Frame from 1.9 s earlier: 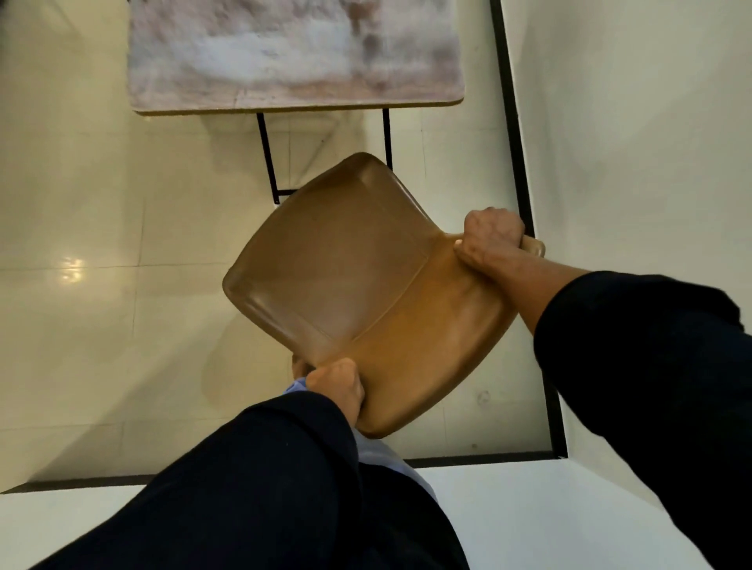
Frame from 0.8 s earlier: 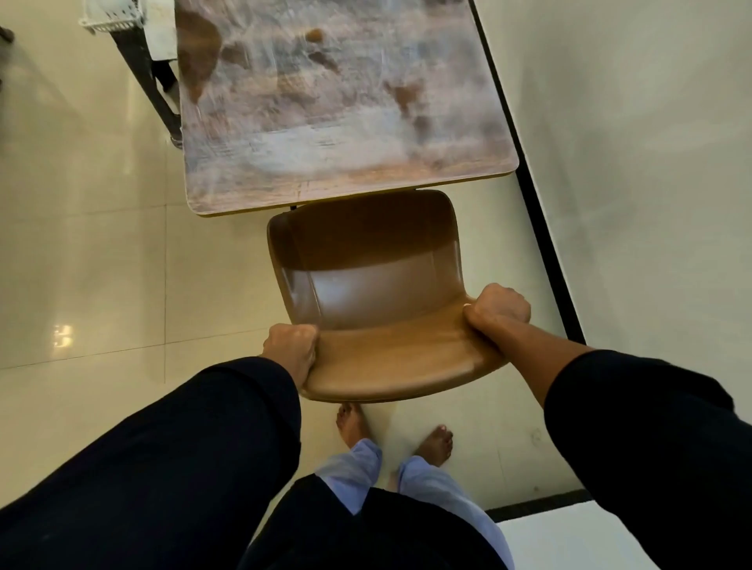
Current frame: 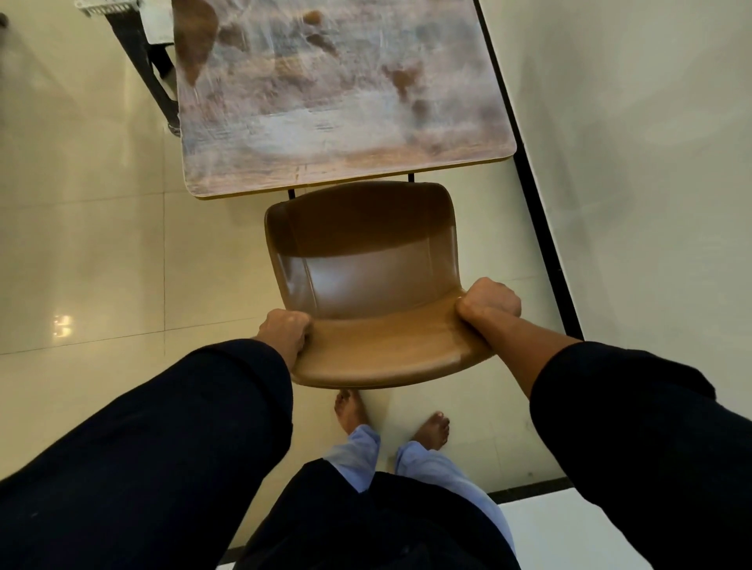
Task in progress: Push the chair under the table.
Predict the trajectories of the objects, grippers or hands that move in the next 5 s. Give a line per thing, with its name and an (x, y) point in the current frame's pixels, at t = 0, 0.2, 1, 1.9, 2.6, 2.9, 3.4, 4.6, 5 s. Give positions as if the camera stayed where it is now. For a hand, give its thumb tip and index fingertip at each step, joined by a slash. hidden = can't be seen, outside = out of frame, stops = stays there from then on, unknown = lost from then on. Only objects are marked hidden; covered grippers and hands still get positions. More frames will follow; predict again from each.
brown chair with black legs: (370, 290) (370, 291) (385, 303) (388, 307) (385, 303) (383, 304) (384, 299) (289, 312) (289, 312)
left hand: (296, 332)/(295, 334) (320, 326)/(310, 334) (363, 368)/(382, 336) (365, 376)/(383, 343) (352, 376)/(378, 340) (355, 376)/(378, 341) (358, 375)/(381, 344) (701, 202)/(691, 192) (699, 82)/(697, 78)
right hand: (470, 298)/(476, 309) (459, 305)/(470, 310) (471, 363)/(440, 345) (467, 363)/(437, 349) (457, 363)/(430, 349) (458, 361)/(427, 346) (457, 361)/(431, 346) outside/(745, 188) outside/(738, 74)

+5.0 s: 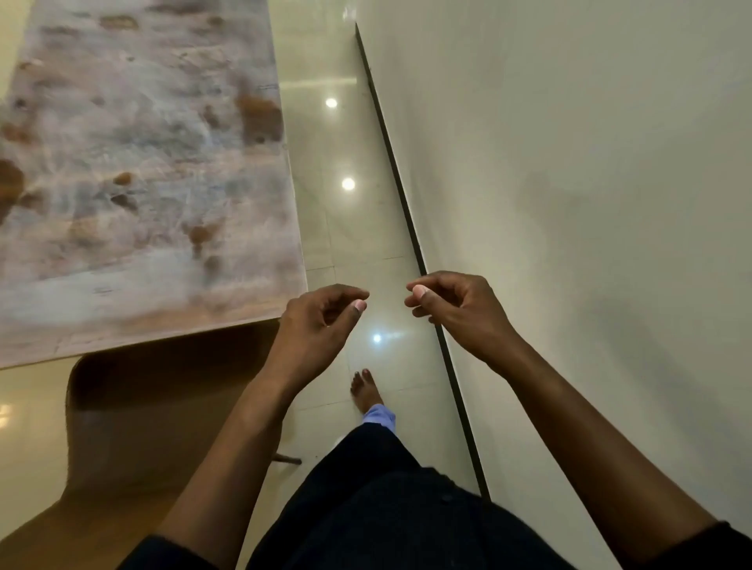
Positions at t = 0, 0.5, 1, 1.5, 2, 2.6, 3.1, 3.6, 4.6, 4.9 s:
left hand: (360, 302)/(368, 292) (349, 134)/(356, 131) (315, 35)/(319, 30) outside outside outside outside outside outside outside
right hand: (419, 288)/(411, 287) (401, 121)/(396, 129) outside/(345, 9) outside outside outside outside outside outside outside

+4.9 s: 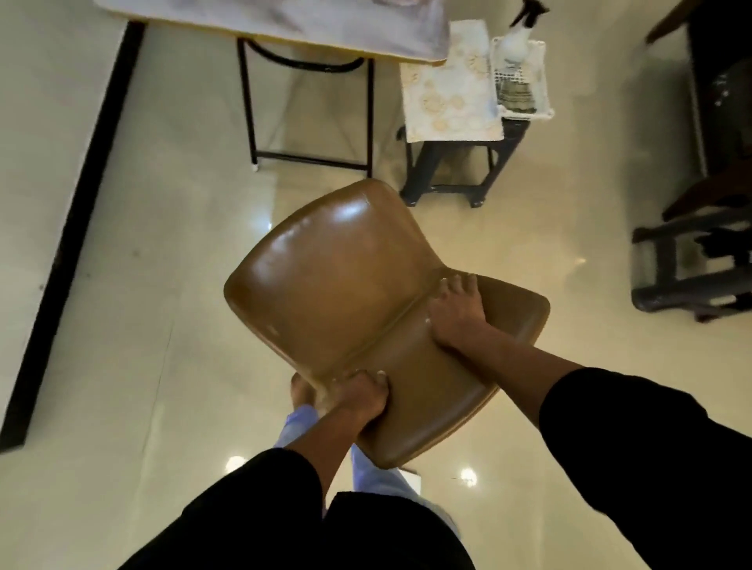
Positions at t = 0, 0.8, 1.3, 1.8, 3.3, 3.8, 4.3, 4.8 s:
brown chair with black legs: (376, 317) (371, 321) (354, 301) (307, 251) (278, 206) (267, 188) (268, 188) (265, 198)
left hand: (376, 366)/(365, 388) (349, 373)/(335, 395) (312, 352)/(293, 366) (221, 271)/(210, 271) (183, 189)/(169, 195) (198, 247)/(215, 204) (165, 219)/(204, 199) (163, 232)/(199, 207)
right hand: (432, 315)/(438, 295) (443, 296)/(468, 282) (429, 282)/(452, 270) (382, 247)/(391, 244) (300, 201)/(315, 203) (245, 250)/(244, 203) (272, 235)/(255, 205) (263, 248)/(249, 216)

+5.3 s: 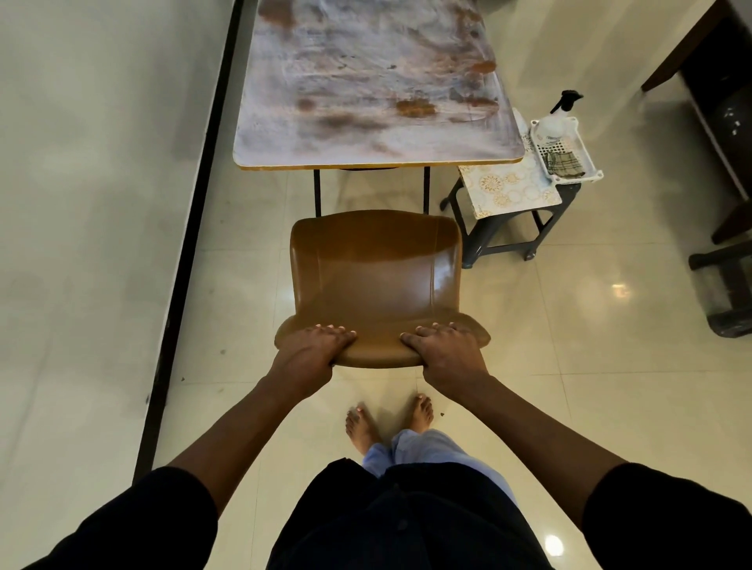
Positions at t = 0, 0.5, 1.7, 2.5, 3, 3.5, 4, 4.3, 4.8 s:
left hand: (327, 346)/(357, 320) (331, 356)/(359, 329) (374, 359)/(359, 337) (385, 359)/(361, 340) (384, 357)/(361, 343) (432, 331)/(427, 323) (643, 291)/(627, 285) (723, 257)/(712, 256) outside
right hand: (428, 354)/(402, 329) (430, 349)/(404, 328) (406, 354)/(416, 340) (408, 354)/(419, 342) (408, 353)/(419, 341) (479, 309)/(474, 316) (681, 282)/(666, 291) outside outside

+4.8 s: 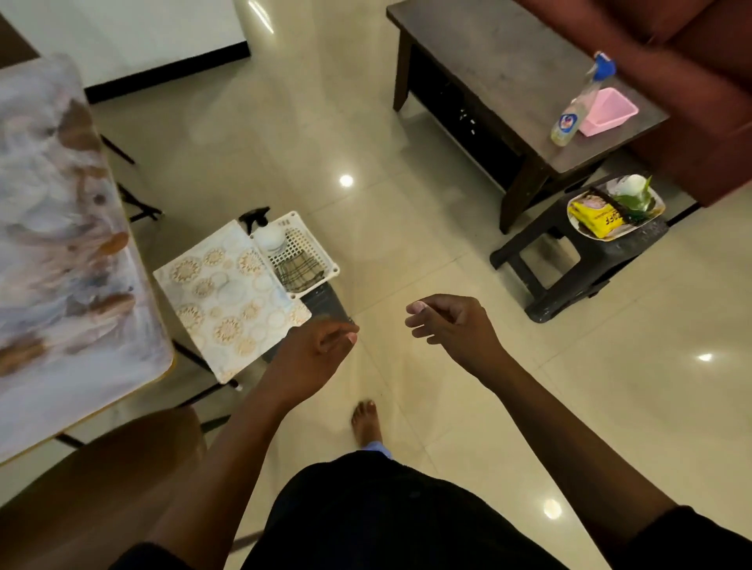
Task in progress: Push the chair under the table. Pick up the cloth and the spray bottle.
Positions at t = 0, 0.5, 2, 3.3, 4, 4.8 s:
left hand: (352, 337)/(358, 331) (383, 180)/(389, 179) (169, 29)/(169, 26) (222, 169)/(215, 172) (299, 252)/(312, 255) (293, 260)/(296, 255)
right hand: (418, 304)/(410, 312) (444, 156)/(435, 170) outside/(175, 2) (173, 178)/(175, 179) (277, 259)/(289, 265) (289, 253)/(297, 270)

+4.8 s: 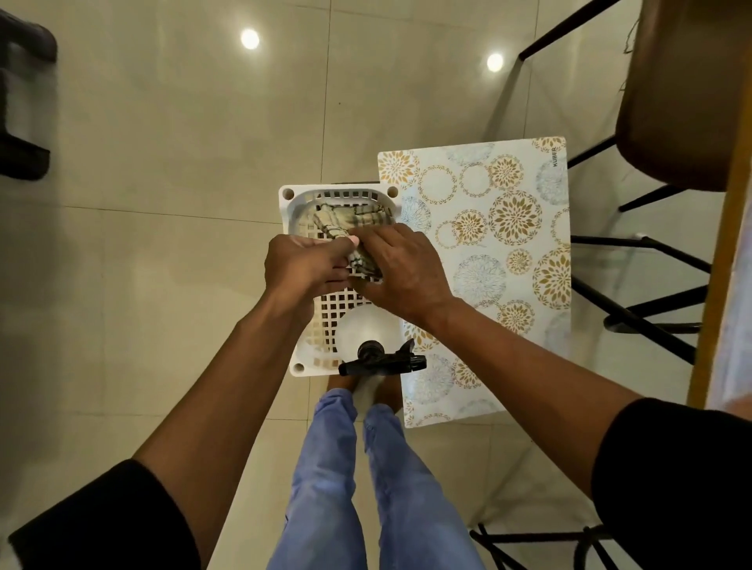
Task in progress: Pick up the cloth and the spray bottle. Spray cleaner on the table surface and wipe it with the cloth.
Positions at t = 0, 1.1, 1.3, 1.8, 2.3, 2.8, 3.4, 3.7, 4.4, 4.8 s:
folded plaid cloth: (350, 229) (454, 280) (451, 288) (457, 291) (561, 366) outside outside outside outside outside
white spray bottle with black nozzle: (369, 338) (374, 357) (372, 361) (377, 350) (401, 470) outside outside outside outside outside
left hand: (357, 239)/(345, 253) (406, 374)/(411, 318) (401, 358)/(407, 325) (413, 337)/(414, 317) (505, 437)/(456, 455) outside outside outside outside outside
right hand: (355, 274)/(359, 232) (448, 284)/(447, 260) (448, 292)/(440, 273) (455, 295)/(447, 274) (564, 372)/(545, 327) outside outside outside outside outside

